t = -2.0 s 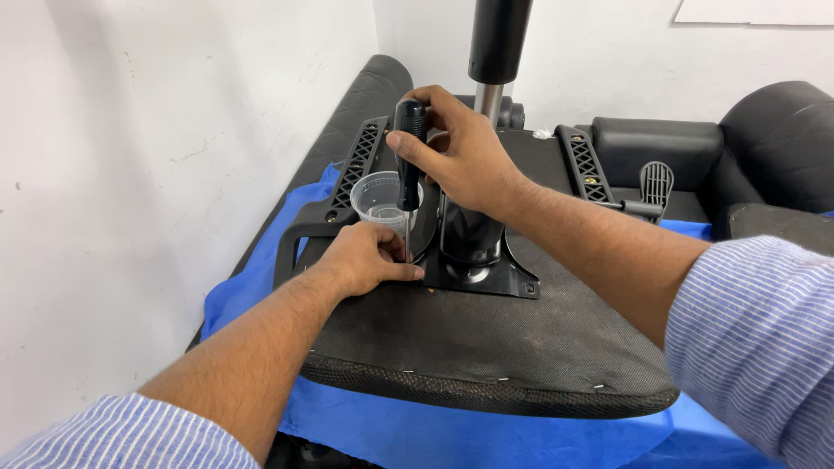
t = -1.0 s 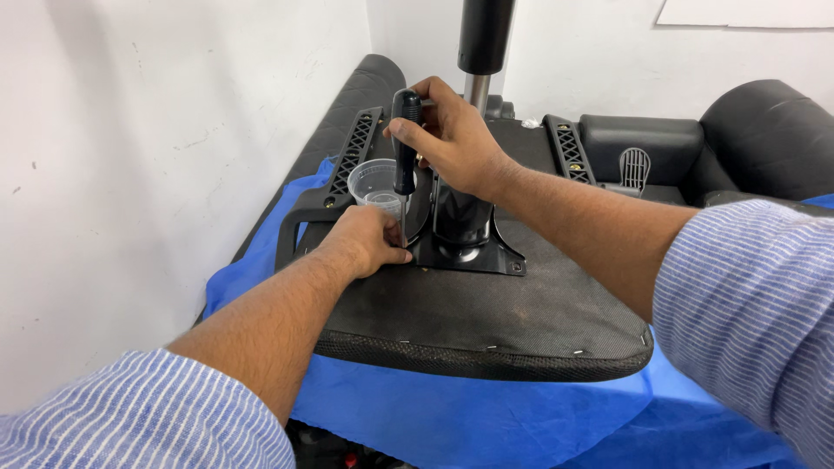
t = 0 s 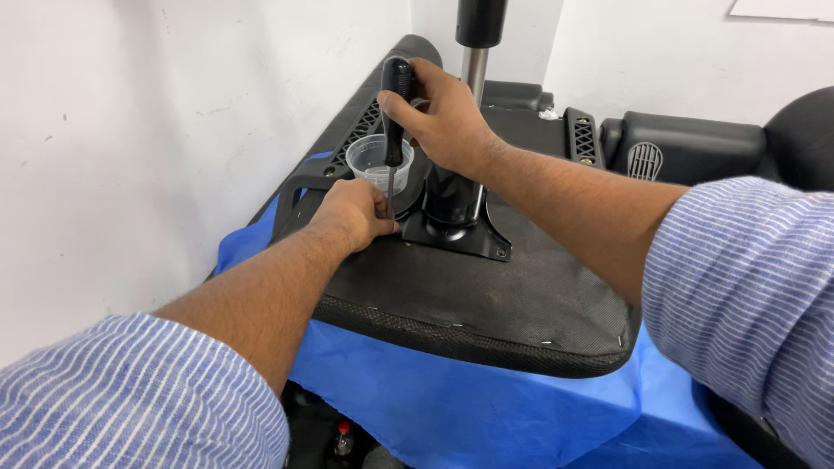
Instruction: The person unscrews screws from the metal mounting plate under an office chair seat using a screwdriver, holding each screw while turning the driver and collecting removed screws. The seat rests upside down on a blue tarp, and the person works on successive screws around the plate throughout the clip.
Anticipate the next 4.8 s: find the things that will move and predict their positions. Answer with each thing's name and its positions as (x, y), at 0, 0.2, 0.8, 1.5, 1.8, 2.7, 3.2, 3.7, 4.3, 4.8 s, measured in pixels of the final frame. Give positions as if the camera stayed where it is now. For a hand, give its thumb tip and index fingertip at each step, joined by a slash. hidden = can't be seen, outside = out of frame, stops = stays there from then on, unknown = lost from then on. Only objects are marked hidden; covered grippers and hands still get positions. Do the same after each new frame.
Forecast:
right hand: (381, 100)/(392, 94) (384, 94)/(394, 80) (388, 91)/(393, 92) (387, 89)/(407, 82) (392, 86)/(403, 85) (385, 89)/(396, 76) (386, 91)/(401, 68) (393, 86)/(406, 71) (398, 84)/(415, 70) (394, 78)/(409, 74)

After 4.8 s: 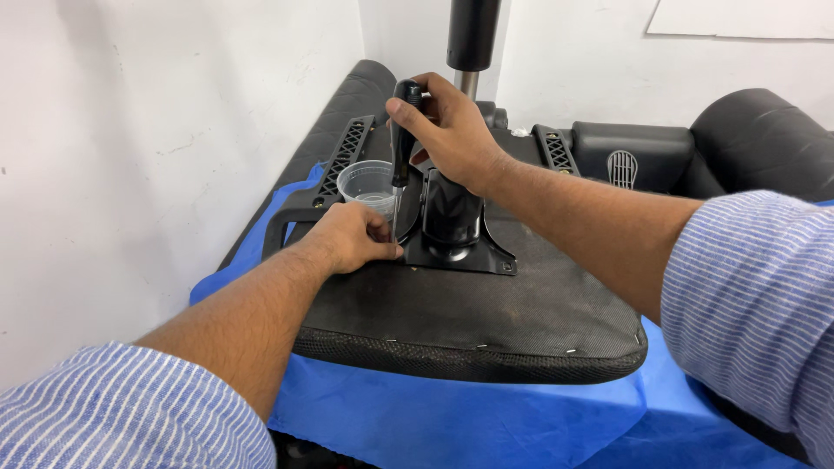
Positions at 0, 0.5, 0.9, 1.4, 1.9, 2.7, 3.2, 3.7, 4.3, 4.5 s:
right hand: (393, 104)/(402, 99) (396, 108)/(401, 92) (389, 106)/(393, 99) (402, 108)/(396, 94) (393, 107)/(403, 94) (403, 103)/(401, 86) (387, 113)/(394, 76) (393, 115)/(397, 78) (388, 121)/(400, 78) (391, 121)/(397, 81)

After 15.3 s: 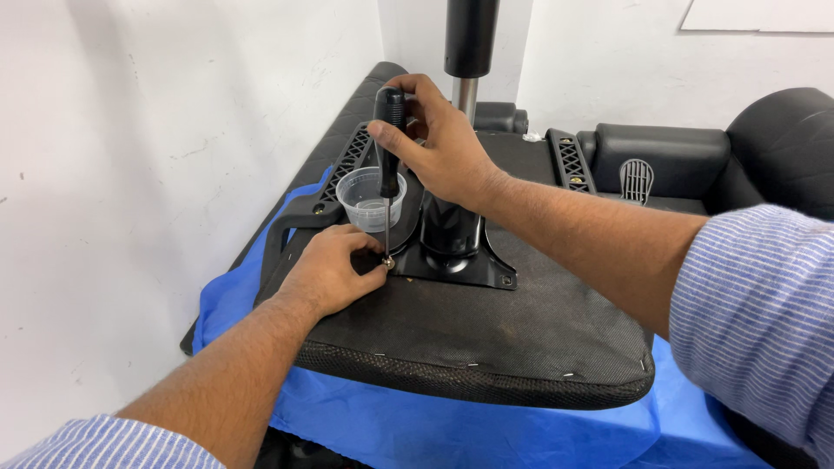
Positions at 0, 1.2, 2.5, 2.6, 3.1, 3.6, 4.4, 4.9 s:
left hand: (383, 271)/(376, 253) (380, 274)/(376, 253) (388, 276)/(377, 256) (390, 275)/(378, 256) (390, 275)/(378, 257) (389, 274)/(377, 256) (381, 259)/(362, 250) (352, 252)/(264, 248)
right hand: (379, 133)/(392, 97) (371, 134)/(385, 121) (375, 122)/(389, 114) (376, 124)/(385, 115) (377, 122)/(389, 118) (386, 103)/(379, 107) (405, 95)/(398, 103) (397, 97)/(394, 104)

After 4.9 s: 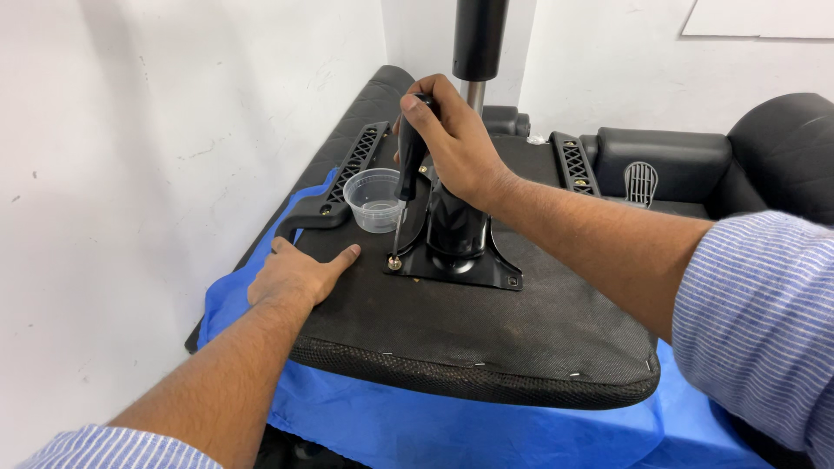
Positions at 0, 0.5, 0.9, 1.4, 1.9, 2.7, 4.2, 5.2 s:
left hand: (360, 252)/(272, 248) (369, 260)/(323, 226) (398, 281)/(366, 243) (398, 268)/(386, 258) stops
right hand: (409, 100)/(406, 107) (408, 100)/(398, 103) (398, 108)/(392, 111) (393, 116)/(396, 109) (388, 120)/(392, 104) (388, 125)/(396, 91) (384, 131)/(394, 101) (395, 129)/(393, 93)

